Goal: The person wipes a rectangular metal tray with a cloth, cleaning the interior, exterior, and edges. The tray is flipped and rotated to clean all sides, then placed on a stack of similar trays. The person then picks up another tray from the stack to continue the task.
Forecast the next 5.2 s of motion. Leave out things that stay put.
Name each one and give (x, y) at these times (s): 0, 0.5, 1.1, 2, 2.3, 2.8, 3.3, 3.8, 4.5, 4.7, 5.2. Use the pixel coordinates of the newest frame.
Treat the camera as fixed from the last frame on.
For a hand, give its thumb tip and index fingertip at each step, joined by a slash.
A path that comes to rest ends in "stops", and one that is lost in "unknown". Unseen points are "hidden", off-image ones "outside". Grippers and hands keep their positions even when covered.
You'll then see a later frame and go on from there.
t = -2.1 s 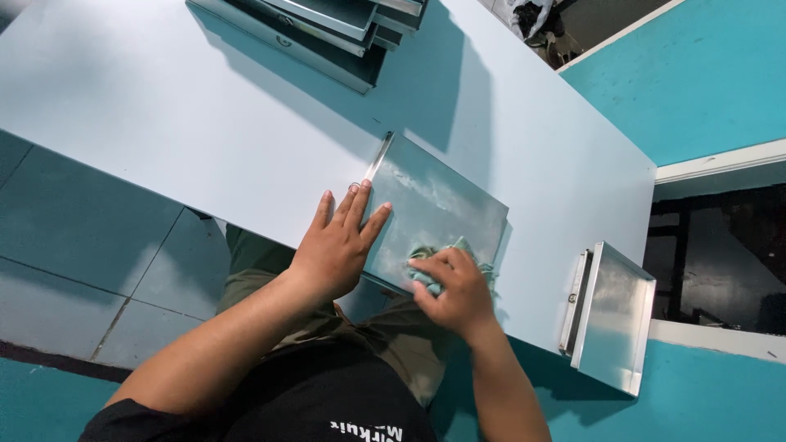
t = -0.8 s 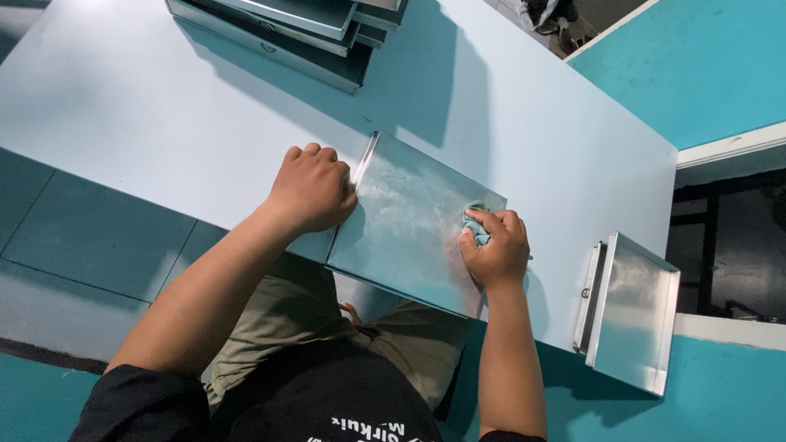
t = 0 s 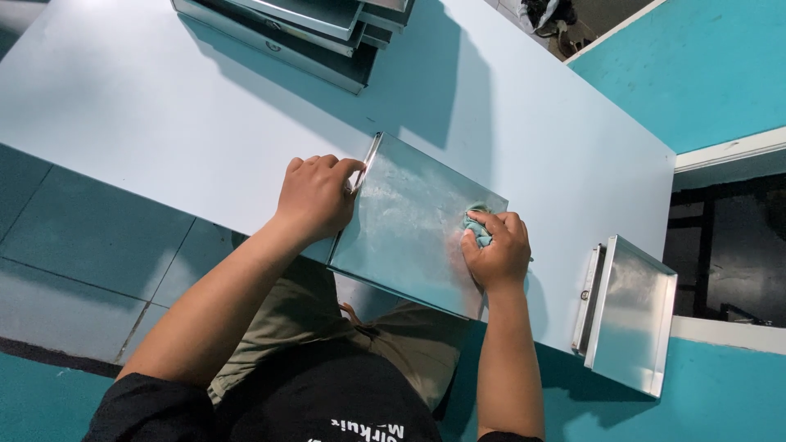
light green cloth: (481, 227) (481, 228) (473, 231) (441, 206) (436, 202) (434, 198) (485, 187) (435, 217) (497, 206) (467, 228) (497, 218)
left hand: (344, 188)/(357, 168) (379, 295)/(397, 245) (388, 250)/(400, 241) (390, 252)/(400, 242) (386, 254)/(401, 243) (390, 254)/(400, 244) (389, 250)/(400, 242) (391, 252)/(402, 237) (390, 254)/(402, 239) (393, 256)/(403, 240) (390, 258)/(408, 242)
right hand: (469, 234)/(471, 219) (468, 235)/(470, 219) (459, 240)/(461, 223) (419, 203)/(422, 191) (416, 204)/(416, 186) (409, 198)/(410, 181) (472, 176)/(479, 169) (390, 224)/(395, 204) (477, 202)/(487, 190) (424, 226)/(434, 209) (478, 214)/(486, 203)

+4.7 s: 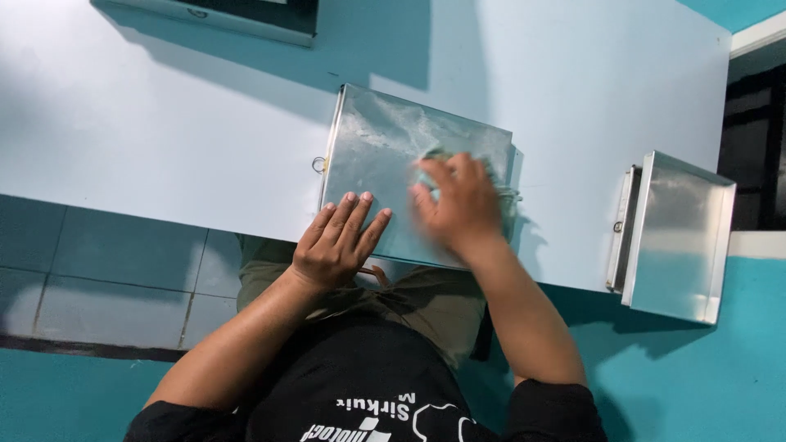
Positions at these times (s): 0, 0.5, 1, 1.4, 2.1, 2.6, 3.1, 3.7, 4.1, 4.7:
light green cloth: (462, 182) (499, 163) (481, 199) (491, 172) (511, 156) (465, 217) (489, 156) (492, 146) (452, 202) (482, 184)
right hand: (414, 188)/(422, 167) (475, 162)/(483, 147) (435, 201)/(441, 181) (455, 168)/(465, 150) (485, 154)/(496, 138) (411, 229)/(414, 212) (450, 154)/(458, 136) (461, 141)/(468, 125) (398, 205)/(399, 182) (445, 175)/(452, 153)

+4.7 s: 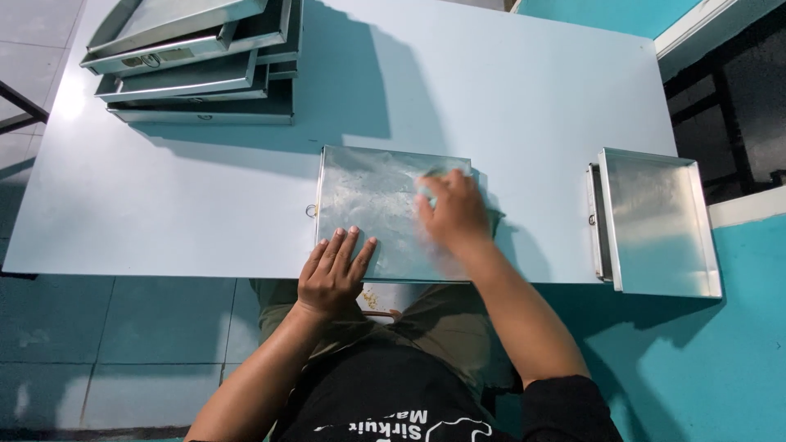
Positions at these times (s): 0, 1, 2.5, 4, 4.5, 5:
light green cloth: (454, 203) (437, 243) (368, 182) (440, 241) (461, 231) (457, 243)
right hand: (421, 201)/(423, 182) (394, 257)/(386, 239) (322, 204)/(322, 185) (396, 261)/(392, 239) (428, 237)/(426, 222) (433, 276)/(422, 265)

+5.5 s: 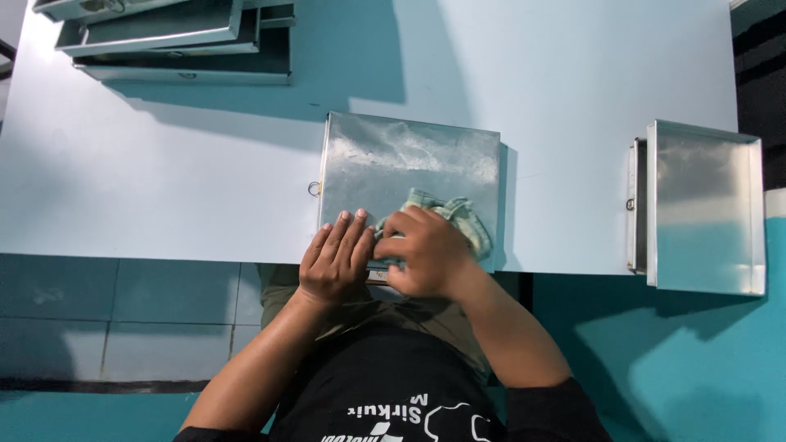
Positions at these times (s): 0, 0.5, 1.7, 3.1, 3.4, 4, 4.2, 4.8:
light green cloth: (437, 223) (490, 230) (435, 233) (429, 233) (429, 232) (417, 231) stops
left hand: (378, 246)/(373, 230) (370, 239)/(373, 231) (372, 240)/(372, 230) (306, 201)/(305, 173) (318, 181)/(308, 186) (321, 182)/(313, 199) (313, 191)/(309, 197) (315, 201)/(311, 188)
right hand: (393, 267)/(377, 254) (471, 260)/(458, 251) (392, 266)/(380, 249) (389, 263)/(378, 250) (389, 265)/(378, 252) (378, 263)/(365, 251) stops

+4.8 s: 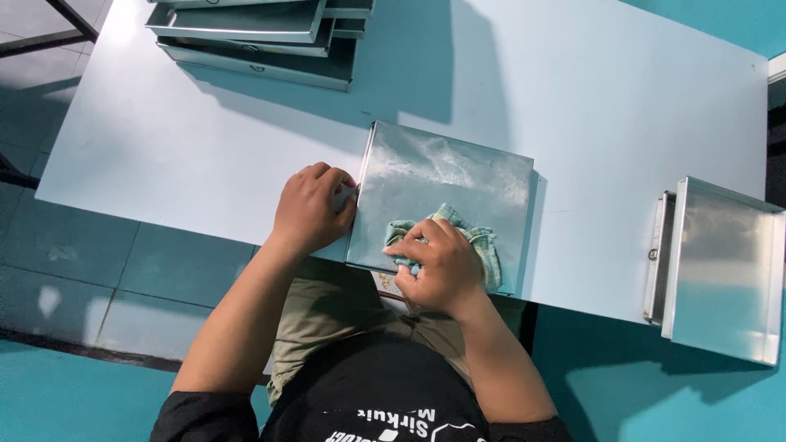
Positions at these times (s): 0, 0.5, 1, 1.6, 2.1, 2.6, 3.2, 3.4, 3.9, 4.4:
rectangular metal tray: (442, 206) (442, 206) (441, 207) (443, 200) (443, 202) (443, 200) (446, 197) (458, 187) (487, 191) (489, 203)
light green cloth: (443, 242) (444, 242) (442, 242) (455, 238) (440, 234) (522, 218) (527, 224) (533, 225) (673, 228) (584, 206)
left hand: (350, 200)/(348, 187) (348, 190)/(344, 190) (353, 176)/(346, 188) (355, 180)/(346, 190) (360, 178)/(348, 191) (360, 179)/(350, 191) (404, 183)/(367, 136) (416, 183)/(368, 133) (412, 204)/(378, 167) (414, 216)/(376, 176)
right hand: (402, 270)/(391, 254) (402, 270)/(392, 254) (401, 269)/(391, 254) (418, 259)/(407, 243) (397, 247)/(389, 228) (501, 214)/(505, 195) (514, 222)/(520, 204) (523, 223)/(531, 204) (653, 233)/(687, 205) (521, 221)/(524, 178)

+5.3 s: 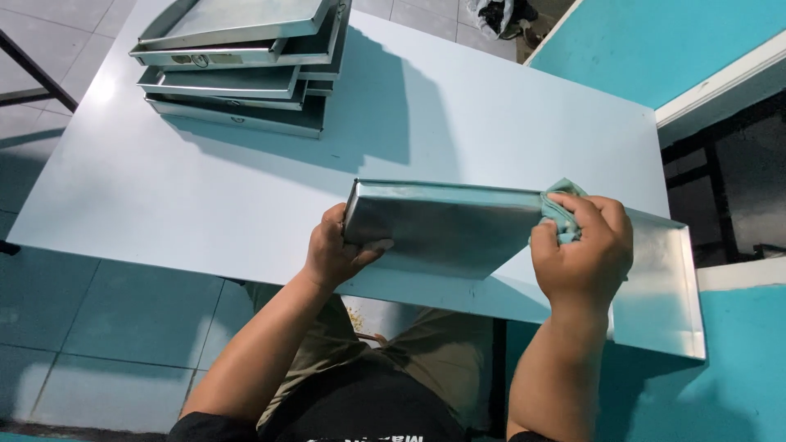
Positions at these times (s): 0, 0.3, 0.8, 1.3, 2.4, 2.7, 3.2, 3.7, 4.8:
rectangular metal tray: (445, 223) (446, 224) (443, 226) (436, 223) (473, 223) (466, 224) (467, 220) (469, 215) (467, 209)
light green cloth: (565, 211) (508, 210) (433, 199) (558, 203) (587, 274) (545, 291) (540, 288) (597, 216) (518, 209)
left hand: (383, 240)/(351, 212) (385, 241)/(352, 211) (378, 237)/(350, 208) (385, 243)/(346, 222) (374, 257)/(380, 204) (384, 235)/(370, 174) (406, 213)/(387, 167) (409, 209)/(390, 188) (410, 210)/(392, 200)
right hand: (554, 227)/(551, 199) (466, 225)/(461, 193) (365, 222)/(357, 197) (542, 222)/(542, 194) (594, 265)/(601, 241) (546, 274)/(547, 252) (540, 271)/(537, 252) (572, 235)/(580, 206) (494, 228)/(494, 193)

